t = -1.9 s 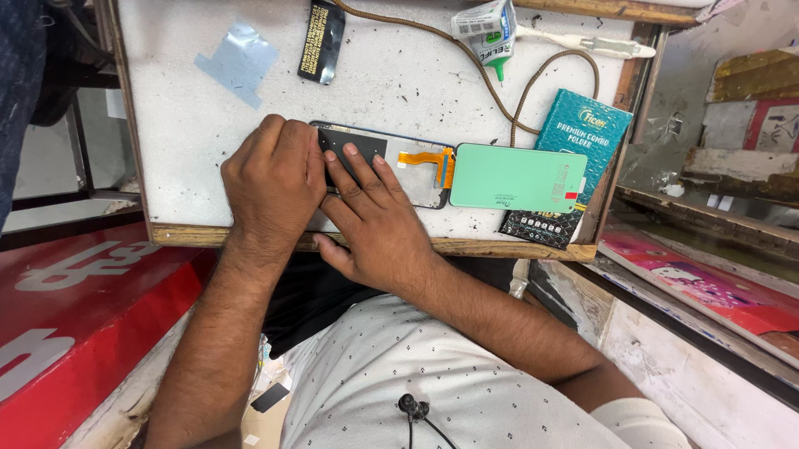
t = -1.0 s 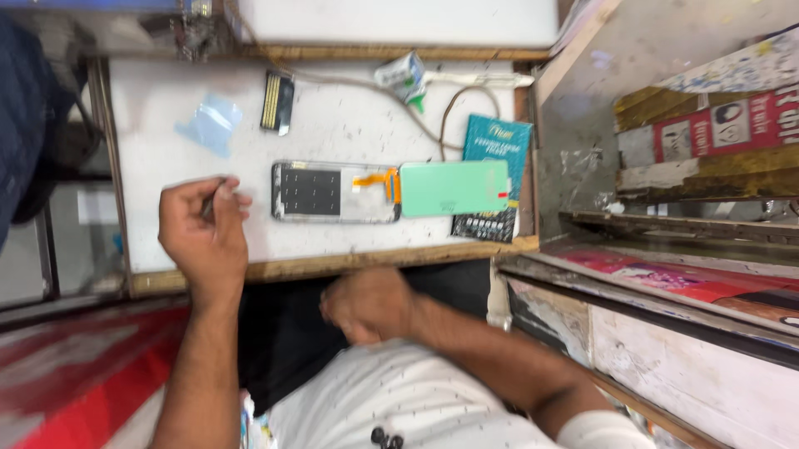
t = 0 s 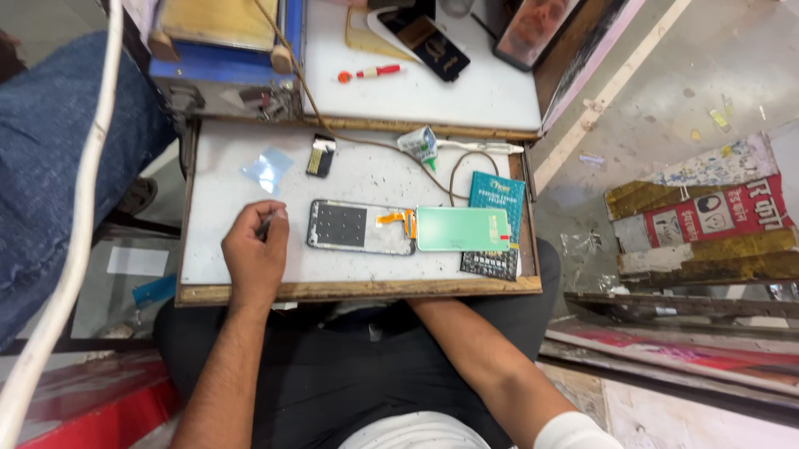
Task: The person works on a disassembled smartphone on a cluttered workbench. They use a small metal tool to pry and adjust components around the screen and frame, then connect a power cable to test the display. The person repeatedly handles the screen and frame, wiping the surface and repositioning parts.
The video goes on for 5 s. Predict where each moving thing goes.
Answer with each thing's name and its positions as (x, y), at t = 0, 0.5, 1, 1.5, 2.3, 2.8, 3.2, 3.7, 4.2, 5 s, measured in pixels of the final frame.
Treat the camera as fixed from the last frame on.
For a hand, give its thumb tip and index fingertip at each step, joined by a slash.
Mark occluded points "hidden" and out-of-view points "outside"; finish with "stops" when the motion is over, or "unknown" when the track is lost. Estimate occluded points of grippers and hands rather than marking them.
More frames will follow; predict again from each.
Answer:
small flat metal blade: (265, 226) (273, 219) (266, 238) hidden hidden hidden hidden (344, 301) (326, 284) (301, 260)
left hand: (283, 208)/(284, 204) (294, 206)/(293, 200) (289, 228)/(288, 218) (299, 242)/(302, 235) (303, 248)/(315, 243) (378, 253)/(383, 243) (296, 256)/(313, 244) (344, 306)/(339, 299) (327, 290)/(322, 280) (306, 249)/(301, 256)
right hand: (360, 249)/(359, 239) (341, 280)/(337, 263) (408, 339)/(397, 318) (387, 273)/(383, 228) (398, 265)/(404, 206) (398, 265)/(406, 205) (399, 265)/(405, 204) (349, 298)/(356, 290) (328, 285)/(336, 275) (331, 262)/(334, 256)

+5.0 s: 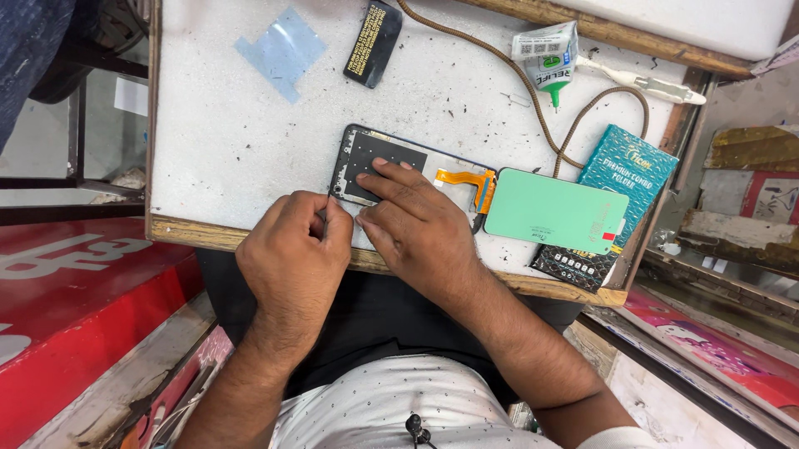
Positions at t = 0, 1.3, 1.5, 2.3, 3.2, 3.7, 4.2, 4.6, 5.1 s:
small flat metal blade: (323, 215) (327, 216) (325, 215) (348, 245) (317, 188) (322, 187) (325, 187) (324, 196) (246, 264)
left hand: (332, 200)/(324, 210) (334, 190)/(328, 202) (335, 189)/(328, 191) (358, 253)/(354, 234) (337, 170)/(327, 175) (339, 167)/(329, 172) (341, 167)/(331, 175) (341, 176)/(331, 181) (263, 240)/(252, 242)
right hand: (362, 224)/(368, 218) (361, 226)/(368, 221) (361, 225)/(368, 222) (366, 236)/(379, 230) (366, 226)/(384, 225) (365, 226)/(384, 223) (368, 226)/(386, 225) (368, 227)/(386, 225) (388, 398)/(371, 387)

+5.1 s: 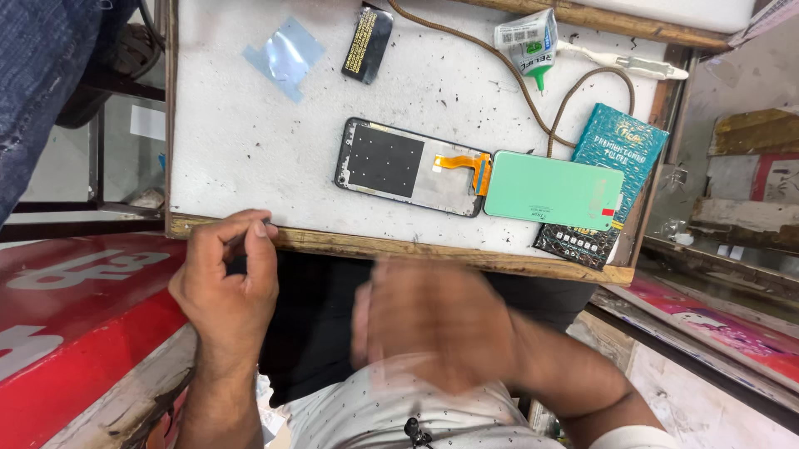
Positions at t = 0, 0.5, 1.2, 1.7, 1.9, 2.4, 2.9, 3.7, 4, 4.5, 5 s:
small flat metal blade: (240, 244) (245, 231) hidden hidden hidden hidden hidden hidden hidden (429, 211) (439, 214)
left hand: (255, 220)/(244, 223) (267, 211)/(260, 206) (320, 163)/(312, 164) (329, 174)/(328, 172) (330, 176)/(331, 171) (353, 180)/(348, 180) (365, 186)/(361, 184) (454, 283)/(451, 278) (416, 252)/(414, 247) (467, 200)/(460, 195) (470, 204)/(460, 199)
right hand: (380, 358)/(364, 350) (527, 424)/(500, 390) (388, 283)/(375, 243) (386, 278)/(377, 237) (386, 279)/(377, 235) (387, 281)/(379, 237) (388, 285)/(382, 241) (471, 293)/(468, 280) (474, 280)/(470, 283) (472, 230)/(484, 194) (470, 222)/(480, 190)

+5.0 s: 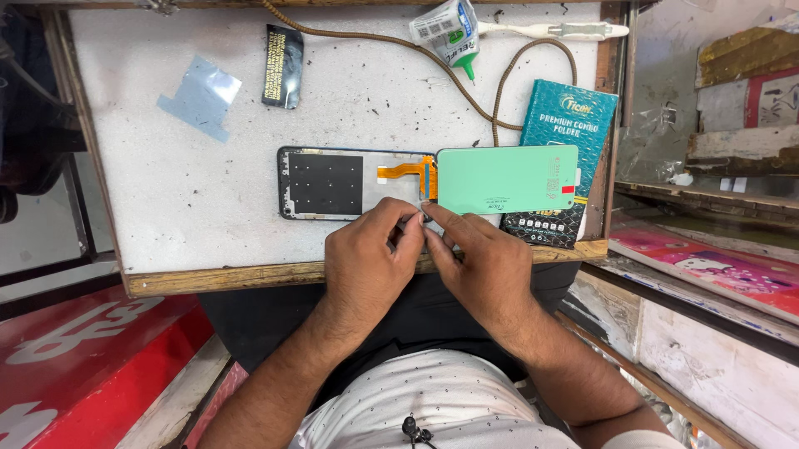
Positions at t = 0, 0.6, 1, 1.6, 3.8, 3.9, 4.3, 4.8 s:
small flat metal blade: (401, 229) (308, 251) hidden hidden hidden (185, 196) stops
pink patterned cloth rag: hidden hidden hidden hidden hidden outside (259, 281) hidden
left hand: (420, 219)/(410, 216) (318, 227)/(313, 224) (394, 230)/(385, 238) (421, 237)/(408, 242) unknown
right hand: (427, 236)/(430, 204) (428, 231)/(425, 208) (427, 233)/(424, 210) (427, 233)/(423, 207) (387, 273)/(392, 267) (387, 269)/(393, 262) (434, 246)/(445, 196) (420, 229)/(407, 133)

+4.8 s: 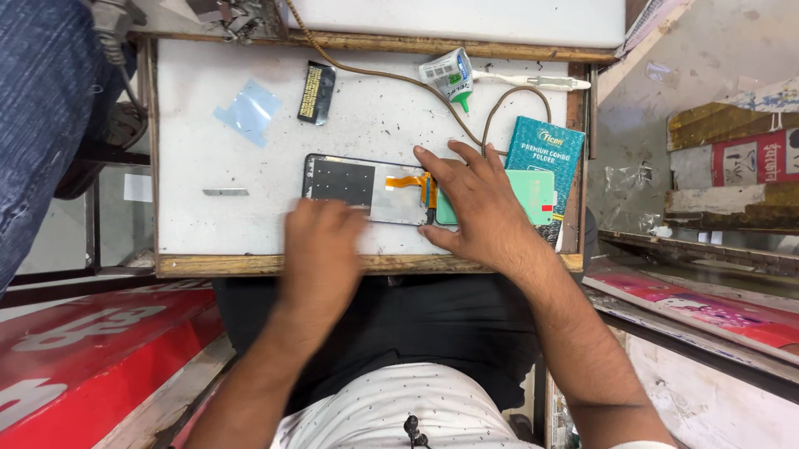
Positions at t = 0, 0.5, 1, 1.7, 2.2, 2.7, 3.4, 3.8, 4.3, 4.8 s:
pink patterned cloth rag: hidden hidden hidden hidden hidden hidden hidden (307, 147) (183, 129) (218, 90)
left hand: (346, 245)/(360, 218) (331, 238)/(343, 215) (246, 231)/(240, 211) (345, 237)/(353, 215) (402, 235)/(414, 216) (353, 161)/(366, 156) (307, 142)/(312, 134) (300, 152)/(300, 139) (164, 150)/(173, 129) (202, 144)/(182, 106)
right hand: (425, 235)/(420, 153) (425, 233)/(421, 149) (422, 238)/(416, 158) (423, 237)/(415, 159) (423, 235)/(415, 152) (427, 237)/(428, 149) (428, 239)/(428, 152) (424, 237)/(424, 147) (425, 235)/(419, 156) (431, 240)/(425, 171)

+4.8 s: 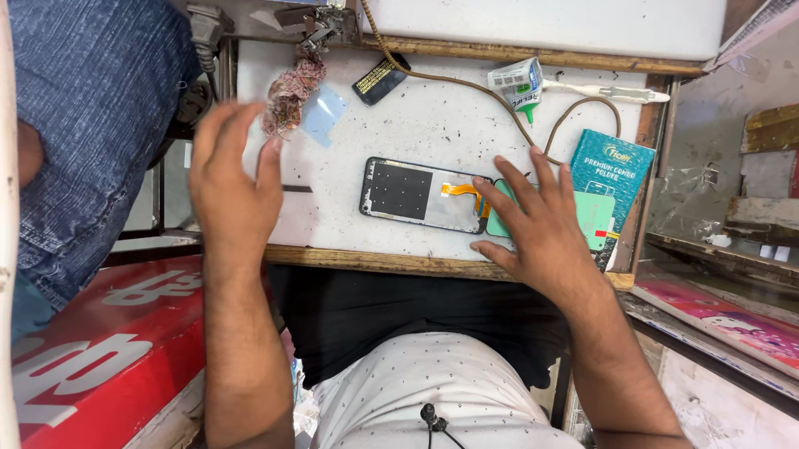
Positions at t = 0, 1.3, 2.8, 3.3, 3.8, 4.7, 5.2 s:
small flat metal blade: (293, 188) (344, 232) (357, 199) (360, 199) (360, 200) (359, 201) hidden
left hand: (274, 146)/(260, 110) (353, 215)/(349, 202) (362, 180)/(355, 174) (365, 178)/(360, 178) (363, 175)/(358, 171) (365, 177)/(360, 173) (366, 171)/(361, 165)
right hand: (478, 248)/(480, 181) (395, 283)/(388, 255) (393, 280)/(391, 255) (396, 281)/(397, 257) (392, 289)/(401, 259) stops

